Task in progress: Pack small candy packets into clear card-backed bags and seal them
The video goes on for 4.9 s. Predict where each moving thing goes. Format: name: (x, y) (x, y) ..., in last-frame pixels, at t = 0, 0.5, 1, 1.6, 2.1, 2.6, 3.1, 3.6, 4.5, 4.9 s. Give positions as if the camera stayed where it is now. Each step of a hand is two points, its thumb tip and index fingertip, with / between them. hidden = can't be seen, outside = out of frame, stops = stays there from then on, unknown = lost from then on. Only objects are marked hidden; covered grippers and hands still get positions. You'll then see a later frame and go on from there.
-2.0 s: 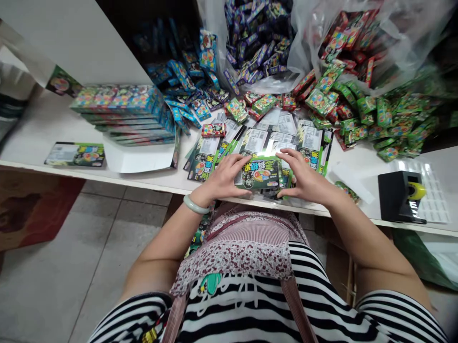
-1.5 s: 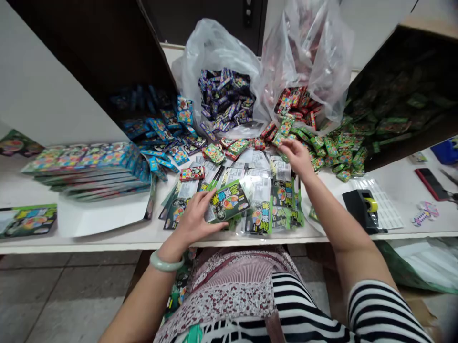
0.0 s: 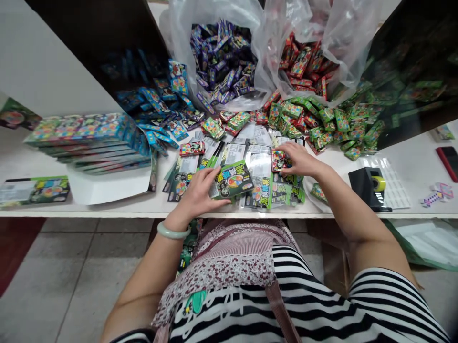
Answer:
green and black card-backed bag: (230, 181) (236, 185) (228, 179) (204, 171) (213, 177) (215, 182) (224, 184) (233, 187) (189, 180) (176, 180)
red candy packet: (281, 160) (264, 181) hidden hidden hidden hidden hidden hidden hidden hidden
purple candy packet: hidden hidden hidden hidden (263, 147) (271, 168) (269, 168) (259, 184) hidden hidden
blue candy packet: (178, 77) (178, 77) (178, 77) (178, 77) (178, 77) (178, 77) (178, 77) (178, 77) (176, 81) (189, 99)
left hand: (227, 201)/(219, 167) (231, 205)/(227, 169) (231, 200)/(220, 164) (209, 193)/(186, 157) (216, 198)/(201, 164) (217, 202)/(204, 169) (224, 205)/(215, 170) (229, 210)/(225, 173) (198, 205)/(168, 167) (187, 202)/(155, 168)
right hand: (282, 174)/(276, 152) (270, 189)/(251, 173) (250, 176)/(242, 165) (244, 87)/(243, 85) (268, 136)/(272, 138) (272, 173)/(270, 168) (268, 183)/(261, 157) (262, 194)/(243, 175) (179, 88)/(172, 71) (184, 91)/(192, 92)

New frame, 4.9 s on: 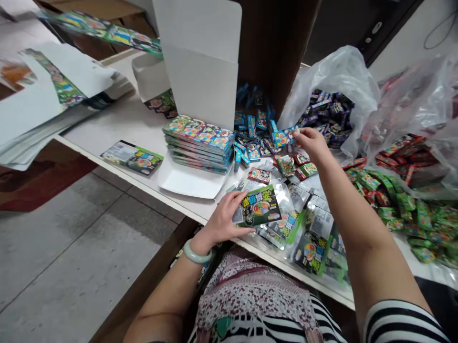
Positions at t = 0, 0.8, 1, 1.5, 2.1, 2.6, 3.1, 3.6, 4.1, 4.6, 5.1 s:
green and black card-backed bag: (258, 207) (284, 230) (288, 231) (300, 239) (321, 266) (321, 284) (330, 291) (334, 295) (327, 280) stops
blue candy packet: (285, 136) (319, 220) (324, 238) (320, 235) hidden hidden hidden hidden hidden hidden hidden
left hand: (254, 230)/(249, 190) (271, 248)/(275, 210) (273, 250)/(279, 211) (282, 252)/(286, 214) (306, 252)/(298, 217) (309, 251)/(307, 241) (326, 250)/(318, 245) (324, 261)/(320, 259) (310, 242)/(312, 240) stops
right hand: (292, 133)/(294, 134) (318, 230)/(318, 206) (329, 253)/(321, 225) (315, 257)/(316, 223) (334, 248)/(345, 233) (336, 256)/(329, 251) (337, 257)/(339, 254) (344, 269)/(343, 266) (362, 269)/(364, 257) (408, 278)/(403, 262) (396, 256)/(392, 252)

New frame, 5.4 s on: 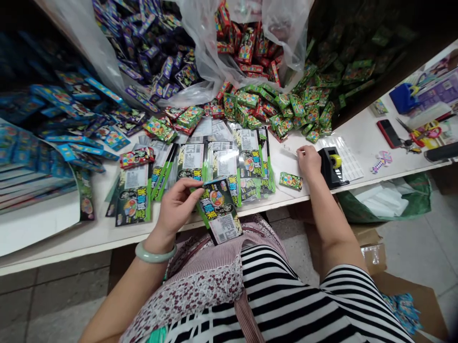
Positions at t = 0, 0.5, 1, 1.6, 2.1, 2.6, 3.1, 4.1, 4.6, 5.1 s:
green and black card-backed bag: (220, 210) (219, 210) (212, 217) (209, 218) (196, 221) outside outside stops
green and black card-backed bag: hidden hidden hidden hidden hidden (167, 196) (181, 185) (162, 182) (175, 183) (193, 207)
left hand: (201, 190)/(201, 186) (201, 189)/(200, 186) (210, 191)/(209, 190) (213, 189)/(206, 188) (173, 231)/(185, 213) outside (191, 196)/(176, 173) (160, 185)/(164, 170) (167, 191)/(175, 179) (176, 189)/(172, 171)
right hand: (298, 152)/(296, 151) (295, 150)/(296, 152) (224, 180)/(230, 180) (205, 186)/(212, 183) (202, 188)/(212, 186) (188, 208)/(200, 204) (192, 168)/(187, 149) (163, 165)/(179, 164) (187, 183)/(208, 175) (204, 202)/(218, 189)

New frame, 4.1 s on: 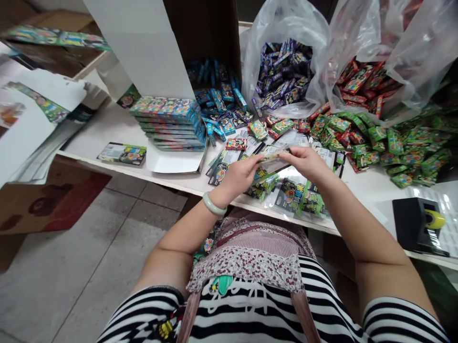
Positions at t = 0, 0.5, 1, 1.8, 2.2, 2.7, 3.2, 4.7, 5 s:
green and black card-backed bag: (270, 164) (271, 168) (272, 192) (281, 203) (279, 202) (278, 205) (283, 204) (280, 203) (278, 204)
left hand: (259, 166)/(264, 157) (261, 172)/(263, 166) (265, 173)/(265, 160) (279, 178)/(278, 172) (282, 178)/(277, 176) (279, 185)/(279, 183) (273, 182)/(272, 179) (285, 180)/(280, 182) (286, 184)/(279, 180)
right hand: (280, 153)/(280, 156) (280, 172)/(291, 173) (282, 191)/(290, 187) (296, 182)/(297, 177) (292, 182)/(294, 182) (293, 190)/(291, 190) (360, 199)/(361, 189) (283, 180)/(288, 180) (285, 179)/(287, 179)

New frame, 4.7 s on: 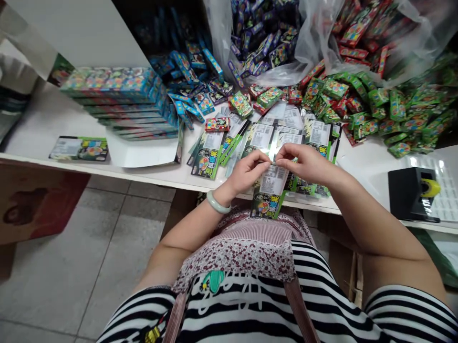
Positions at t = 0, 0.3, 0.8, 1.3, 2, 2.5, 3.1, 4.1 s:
green and black card-backed bag: (270, 191) (268, 191) (266, 184) (253, 154) (263, 160) (255, 156) (257, 162) (265, 166)
green candy packet: hidden hidden hidden (403, 102) (307, 146) (312, 151) (298, 166) (290, 163)
left hand: (273, 164)/(268, 166) (276, 167)/(268, 164) (260, 159)/(258, 151) (236, 152)/(225, 141) (261, 177)/(267, 147) (255, 174)/(254, 136) (256, 182)/(260, 144) (263, 187)/(265, 149)
right hand: (272, 164)/(278, 163) (274, 161)/(277, 161) (303, 142)/(301, 140) (399, 113)/(398, 109) (314, 151)/(323, 151) (305, 156)/(307, 138) (301, 179)/(285, 158) (285, 179)/(279, 147)

